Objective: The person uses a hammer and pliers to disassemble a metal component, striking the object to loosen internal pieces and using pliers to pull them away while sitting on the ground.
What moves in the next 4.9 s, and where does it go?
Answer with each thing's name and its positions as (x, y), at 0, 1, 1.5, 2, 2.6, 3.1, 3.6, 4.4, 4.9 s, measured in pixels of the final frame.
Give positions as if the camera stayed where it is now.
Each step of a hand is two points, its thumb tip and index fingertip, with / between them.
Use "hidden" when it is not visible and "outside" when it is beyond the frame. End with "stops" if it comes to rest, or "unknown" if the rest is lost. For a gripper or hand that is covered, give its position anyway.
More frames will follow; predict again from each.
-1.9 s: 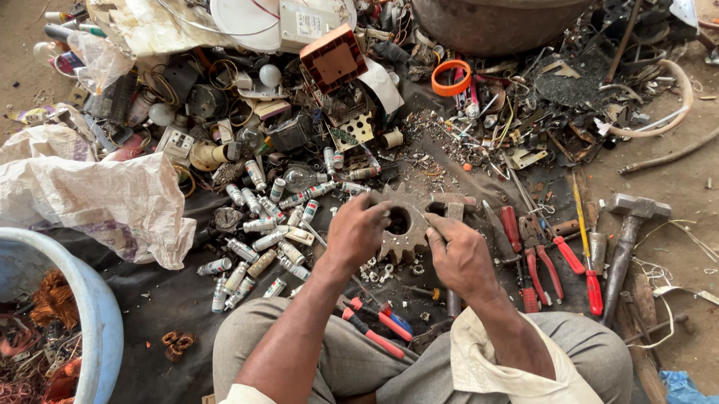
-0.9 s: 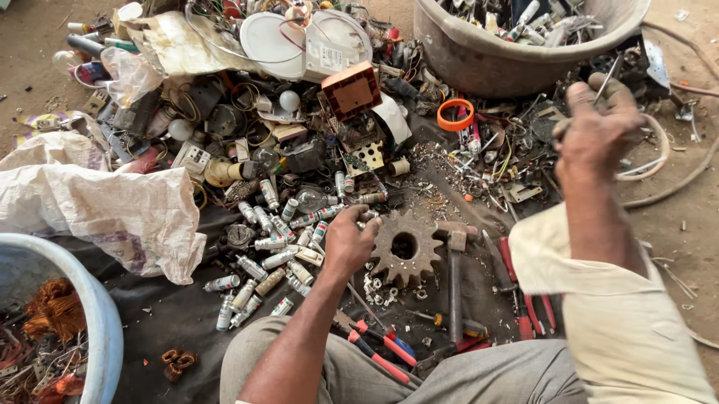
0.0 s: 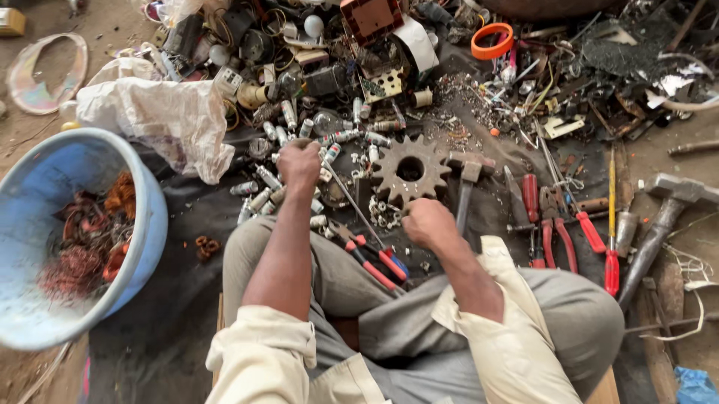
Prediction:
small hammer with rusty head: (466, 191) (466, 191) (447, 206) (411, 183) (411, 193) (405, 193) (393, 195) (422, 172) (424, 170)
small white cylindrical cartridge: hidden (345, 171) (364, 188) stops
left hand: (315, 147)/(313, 143) (337, 178)/(331, 171) (359, 197)/(348, 198) (353, 192)/(352, 196) (359, 196)/(353, 196) (359, 197)/(353, 197) (362, 195)/(356, 195) (358, 192)/(356, 190) (347, 189)/(353, 185)
right hand: (408, 221)/(409, 218) (418, 232)/(432, 223) (438, 226)/(436, 230) (410, 212)/(418, 215) (400, 208)/(409, 226) (386, 219)/(404, 221) (388, 214)/(403, 215) (411, 203)/(411, 213) (417, 204)/(416, 208)

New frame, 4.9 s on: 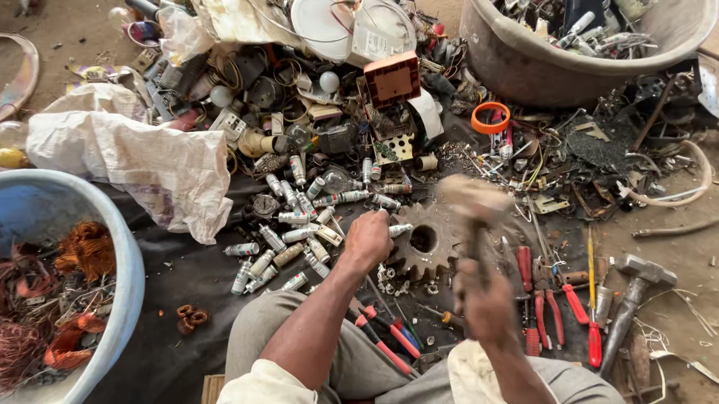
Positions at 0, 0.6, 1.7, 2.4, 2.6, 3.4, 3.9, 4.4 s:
small hammer with rusty head: (474, 228) (518, 247) (479, 239) (437, 240) (445, 239) (450, 245) (430, 247) (447, 258)
left hand: (377, 233)/(382, 229) (377, 231)/(380, 230) (394, 241)/(381, 239) (392, 235)/(385, 242) (388, 238)/(380, 234) (395, 237)/(384, 236) (390, 237)/(384, 240) (404, 236)/(399, 229)
right hand: (467, 262)/(459, 263) (480, 287)/(461, 279) (467, 271)/(461, 277) (441, 267)/(435, 282) (444, 264)/(437, 278) (446, 273)/(453, 274) (433, 269)/(446, 276) (427, 278)/(448, 287)

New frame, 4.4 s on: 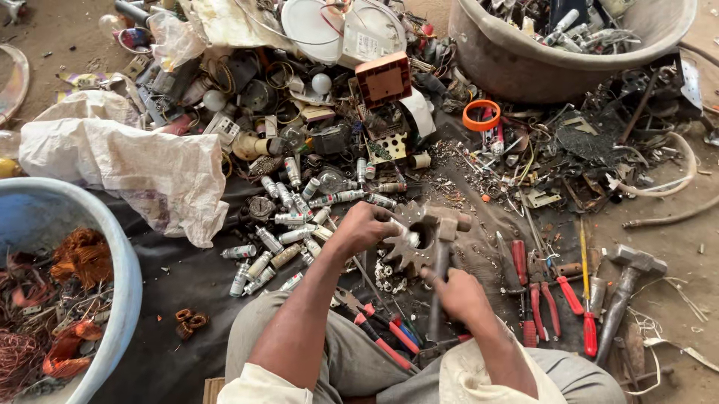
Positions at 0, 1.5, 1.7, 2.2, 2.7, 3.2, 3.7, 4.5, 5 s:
small hammer with rusty head: (443, 251) (445, 233) stops
small white cylindrical cartridge: (403, 232) (419, 240) (417, 242) (412, 240) (393, 212) (396, 212) (393, 220) (414, 244) (423, 257)
left hand: (400, 231)/(394, 223) (408, 223)/(418, 243) (403, 219)/(403, 233) (409, 213)/(401, 233) (409, 219)/(395, 204) (397, 207)/(394, 192) (397, 208)/(395, 209) (417, 224)/(418, 250) (345, 187)/(344, 191)
right hand: (423, 272)/(444, 281) (438, 244)/(424, 246) (438, 241)/(428, 233) (428, 247)/(421, 239) (435, 240)/(428, 231) (430, 254)/(425, 234) (432, 253)/(421, 233) (414, 254)/(416, 242) (423, 266)/(421, 251)

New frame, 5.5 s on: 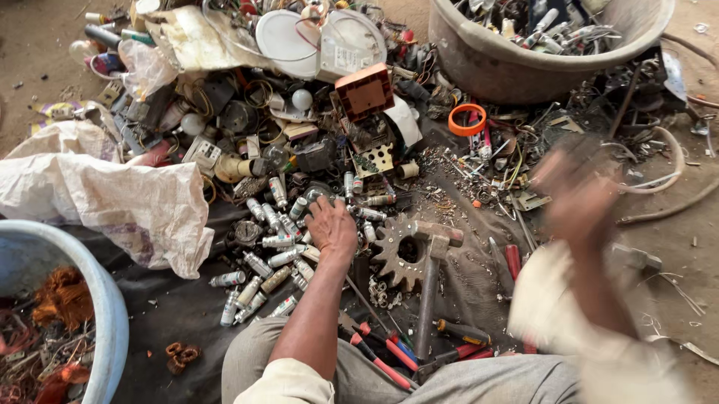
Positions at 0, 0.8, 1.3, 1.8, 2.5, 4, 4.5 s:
small hammer with rusty head: (434, 260) (440, 254) (422, 266) (416, 272) (446, 242) (445, 260) (505, 277)
left hand: (335, 213)/(335, 218) (375, 246)/(378, 235) (371, 254)/(372, 255) (374, 252)/(372, 251) (372, 250)/(369, 248) (377, 252)/(379, 237) (376, 251)/(381, 234)
right hand: (538, 185)/(562, 163) (423, 278)/(424, 289) (417, 290)/(428, 287) (421, 294)/(437, 308) (444, 280)/(438, 288) (487, 290)/(500, 312) (493, 319)/(470, 293)

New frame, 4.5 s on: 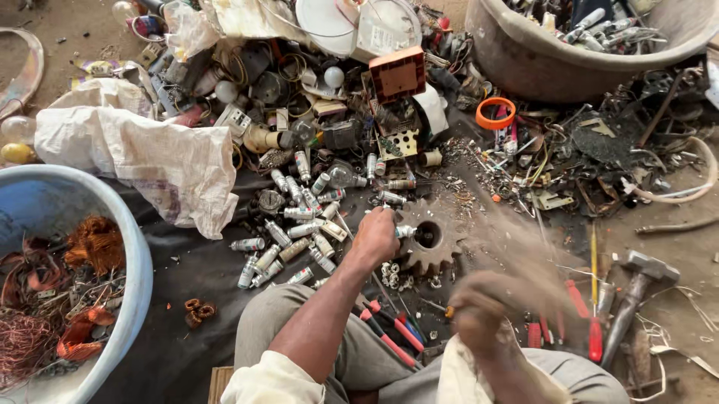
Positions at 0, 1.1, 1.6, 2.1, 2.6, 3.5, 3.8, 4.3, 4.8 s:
small hammer with rusty head: (517, 269) (465, 255) (436, 252) (446, 248) (449, 262) (472, 222) stops
small white cylindrical cartridge: (403, 231) (400, 235) (401, 236) (404, 238) (412, 235) (408, 241) (408, 221) (396, 223) (437, 248)
left hand: (387, 238)/(394, 223) (389, 237)/(395, 229) (386, 236)/(398, 225) (391, 241)/(398, 227) (404, 229)/(405, 228) (424, 227)/(409, 230) (421, 229)/(416, 206) (397, 204)/(399, 196) (439, 250)/(442, 253)
right hand: (499, 312)/(478, 286) (453, 278)/(446, 285) (438, 276)/(444, 290) (449, 278)/(446, 297) (433, 279)/(456, 277) (428, 268)/(424, 253) (428, 266)/(427, 253) (428, 266)/(427, 251) (445, 258)/(450, 242)

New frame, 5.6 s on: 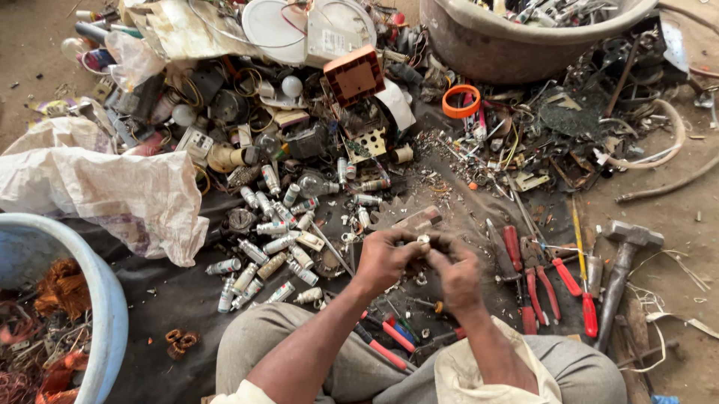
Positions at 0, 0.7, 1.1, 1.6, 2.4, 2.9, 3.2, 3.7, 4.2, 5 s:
small hammer with rusty head: (421, 223) (421, 223) (421, 223) (421, 223) (421, 223) (421, 223) (421, 223) (450, 250) (447, 254) (429, 269)
small white cylindrical cartridge: (420, 241) (430, 238) (441, 237) (409, 247) (411, 260) hidden hidden hidden hidden hidden
small white cylindrical cartridge: (367, 200) (367, 200) (367, 200) (367, 200) (367, 200) (367, 200) (367, 200) (368, 195) (379, 229) (385, 227)
left hand: (422, 244)/(421, 240) (424, 243)/(422, 236) (424, 241)/(417, 233) (382, 211)/(378, 201) (396, 218)/(402, 203) (298, 170)/(297, 164) (354, 185)/(356, 180) (360, 199)/(355, 186) (363, 238)/(365, 238) (366, 236)/(369, 234)
right hand: (427, 248)/(421, 236) (436, 240)/(431, 235) (454, 235)/(449, 227) (412, 250)/(414, 232) (417, 249)/(408, 243) (553, 64)/(536, 72) (435, 269)/(446, 243) (424, 266)/(441, 256) (446, 262)/(454, 248) (427, 268)/(431, 260)

